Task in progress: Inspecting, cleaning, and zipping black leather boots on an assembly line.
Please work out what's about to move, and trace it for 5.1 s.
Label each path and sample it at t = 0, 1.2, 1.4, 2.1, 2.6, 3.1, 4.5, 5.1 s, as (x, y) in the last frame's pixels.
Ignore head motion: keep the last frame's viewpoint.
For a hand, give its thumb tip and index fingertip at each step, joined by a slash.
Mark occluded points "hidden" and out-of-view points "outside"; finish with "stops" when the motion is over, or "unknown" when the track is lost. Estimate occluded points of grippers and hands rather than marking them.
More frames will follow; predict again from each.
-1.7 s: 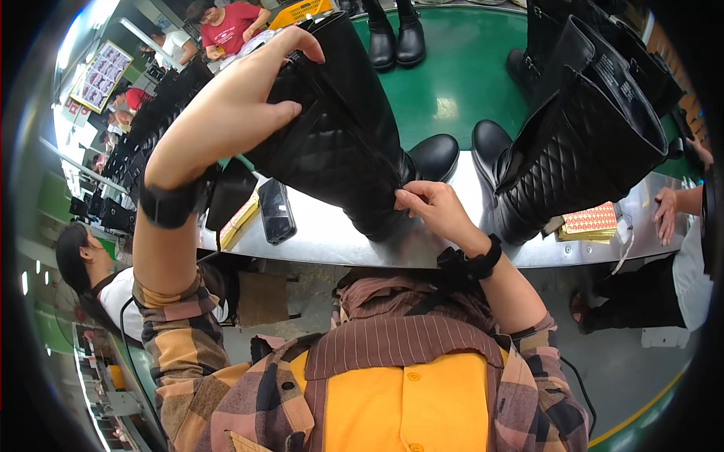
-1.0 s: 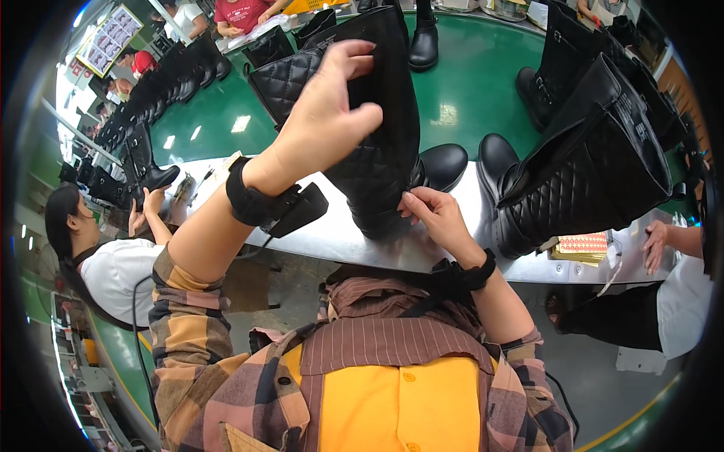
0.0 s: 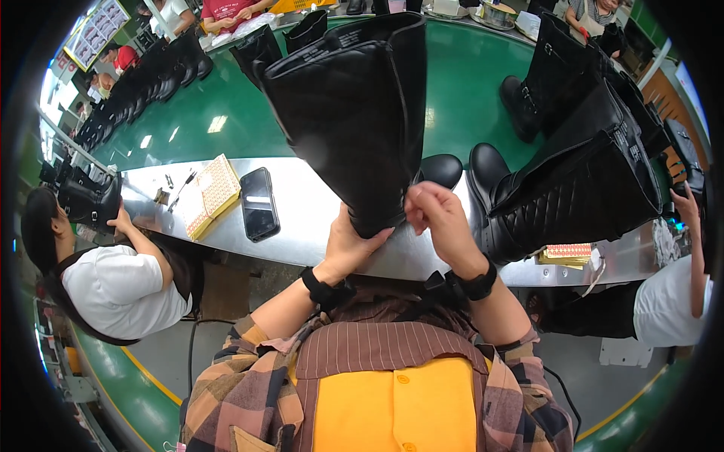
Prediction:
black quilted leather boot: (362, 136) (345, 145) (341, 141) (344, 136) stops
black quilted leather boot: (566, 186) (566, 186) (560, 185) (562, 187) (572, 184) (551, 180) (551, 180) (547, 187)
left hand: (390, 232)/(361, 192) (381, 230)/(352, 200) (373, 232)/(338, 202) (485, 224)/(478, 227) (530, 191)/(519, 223) (396, 276)/(381, 272) (378, 230)/(367, 198) (378, 230)/(364, 198)
right hand: (414, 183)/(408, 204) (522, 250)/(547, 243) (502, 238)/(514, 222) (531, 246)/(574, 218) (496, 248)/(509, 233) (493, 252)/(504, 228) (614, 263)/(684, 228) (594, 158)/(626, 135)

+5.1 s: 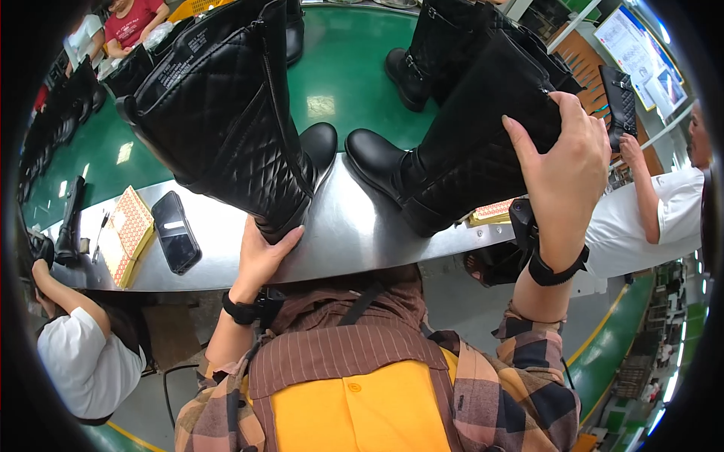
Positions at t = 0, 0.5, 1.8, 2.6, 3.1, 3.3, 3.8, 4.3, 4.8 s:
black quilted leather boot: (243, 136) (240, 140) (229, 158) (260, 187) (211, 170) (115, 206) (476, 212) (366, 89) (254, 124)
black quilted leather boot: (469, 153) (471, 149) (461, 142) (455, 171) (472, 151) (272, 161) (395, 111) (418, 181) (399, 94)
left hand: (300, 231)/(279, 201) (300, 230)/(278, 201) (298, 222)/(287, 196) (305, 220)/(323, 195) (324, 210)/(327, 190) (329, 229)/(326, 208) (296, 178)/(296, 150) (264, 183)/(302, 173) (238, 196)/(271, 175)
right hand: (519, 119)/(552, 93) (539, 134)/(548, 91) (417, 222)/(416, 195) (434, 219)/(407, 208) (380, 212)/(380, 186) (380, 209)/(392, 154) (403, 169)/(371, 168) (432, 191)/(398, 179) (440, 182)/(405, 173)

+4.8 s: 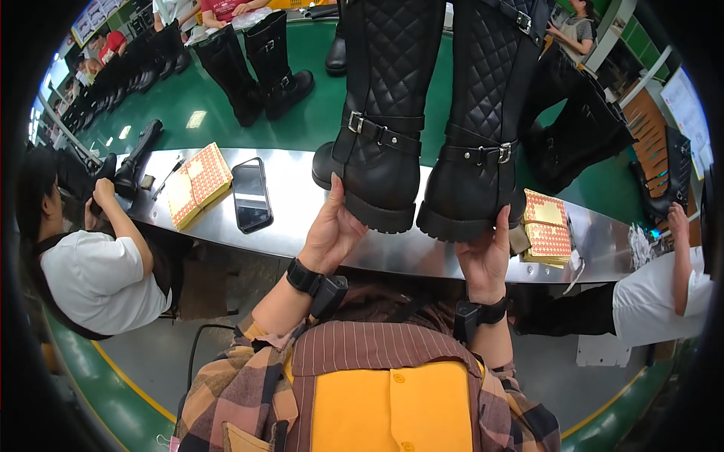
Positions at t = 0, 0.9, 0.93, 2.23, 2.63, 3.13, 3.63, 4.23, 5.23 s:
black quilted leather boot: (382, 113) (383, 110) (384, 105) (365, 102) (400, 121) (448, 180) (482, 62) (434, 22) (418, 11)
black quilted leather boot: (484, 124) (487, 118) (487, 119) (480, 112) (447, 144) (469, 226) (402, 72) (400, 30) (386, 15)
black quilted leather boot: (549, 85) (549, 85) (549, 85) hidden hidden hidden hidden hidden (522, 81)
left hand: (332, 175)/(363, 167) (335, 175)/(356, 164) (336, 175)/(355, 164) (330, 181)/(339, 172) (350, 195)/(377, 179) (391, 229)/(412, 211) (333, 178)/(354, 176) (330, 190)/(344, 190) (326, 177)/(342, 180)
right hand: (508, 209)/(479, 195) (507, 208)/(482, 194) (506, 208)/(481, 193) (497, 212)/(475, 198) (444, 226)/(463, 202) (468, 266)/(442, 226) (419, 90)/(412, 93) (393, 74)/(417, 67) (557, 32)/(568, 30)

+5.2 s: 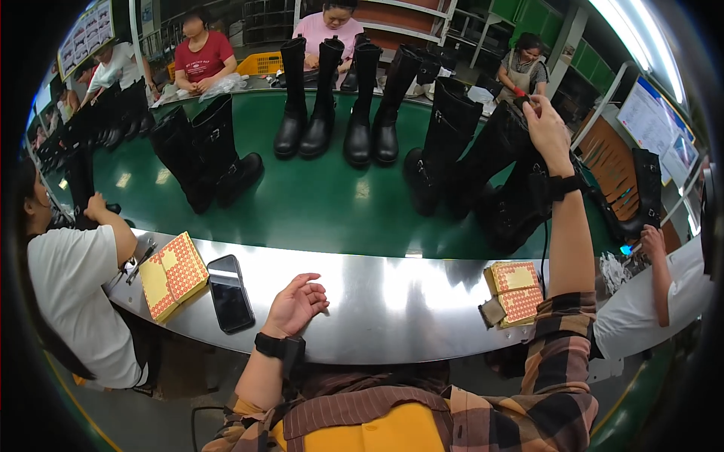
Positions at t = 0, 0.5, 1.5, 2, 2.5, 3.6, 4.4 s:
black quilted leather boot: (441, 147) (435, 148) (457, 170) (368, 225) (346, 237) (363, 263) (342, 253)
black quilted leather boot: (489, 158) (466, 157) (505, 223) (496, 266) (502, 261) (553, 284) (553, 284)
left hand: (303, 276)/(319, 277) (306, 278)/(321, 278) (384, 305)/(361, 253) (388, 298)/(358, 248) (364, 311)/(362, 287) (383, 234)/(369, 208) (373, 193)/(356, 193)
right hand: (525, 104)/(534, 99) (450, 118)/(458, 104) (518, 137)/(535, 144) (471, 353)/(541, 294) (456, 310)/(463, 300) (400, 198)/(409, 202) (370, 305)/(376, 310)

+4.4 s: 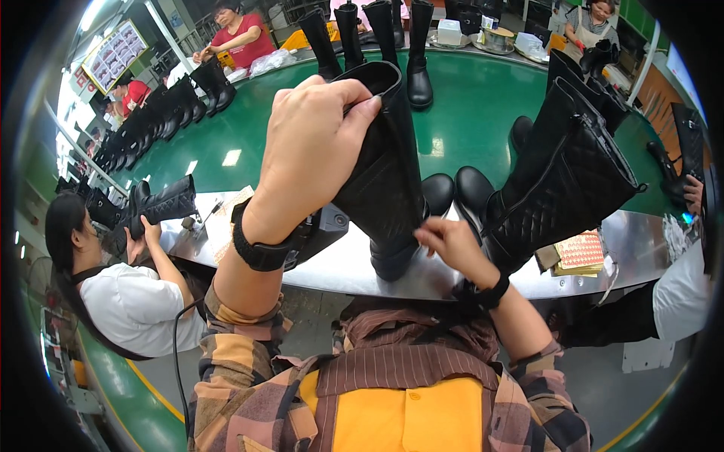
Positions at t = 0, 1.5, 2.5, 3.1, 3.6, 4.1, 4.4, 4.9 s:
black quilted leather boot: (385, 181) (399, 203) (405, 199) (387, 192) (384, 183) (363, 167) (368, 170) (386, 174)
left hand: (374, 98)/(364, 104) (405, 151)/(398, 137) (402, 159)/(394, 147) (376, 146)/(368, 141) (357, 114)/(313, 57) (383, 204)/(342, 184) (403, 245)/(391, 226) (403, 245)/(394, 224)
right hand: (412, 231)/(419, 238) (425, 160)/(418, 123) (476, 169)/(441, 148) (420, 132)/(416, 113) (451, 211)/(451, 212) (412, 231)/(417, 231) (413, 233)/(418, 249) (457, 146)/(445, 194)

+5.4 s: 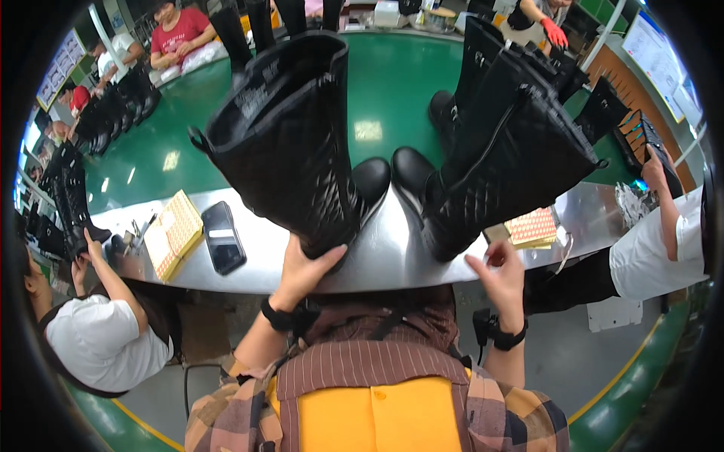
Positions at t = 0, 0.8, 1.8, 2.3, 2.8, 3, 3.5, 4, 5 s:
black quilted leather boot: (300, 158) (277, 191) (182, 226) (490, 217) (372, 125) (325, 85) (303, 86) (312, 92) (357, 102)
black quilted leather boot: (498, 158) (482, 181) (305, 188) (427, 112) (472, 137) (390, 92) (389, 78) (385, 80) (425, 105)
left hand: (342, 249)/(320, 213) (311, 234)/(344, 219) (351, 249)/(353, 230) (322, 176)/(326, 147) (301, 152)/(337, 145) (293, 154)/(327, 142) (280, 154)/(306, 143) (284, 153)/(313, 145) (307, 153)/(355, 150)
right hand: (468, 254)/(485, 249) (471, 230)/(444, 221) (430, 210)/(429, 183) (409, 191)/(385, 188) (404, 153)/(380, 151) (408, 150)/(383, 149) (417, 147)/(398, 149) (414, 147)/(397, 149) (416, 160)/(424, 136)

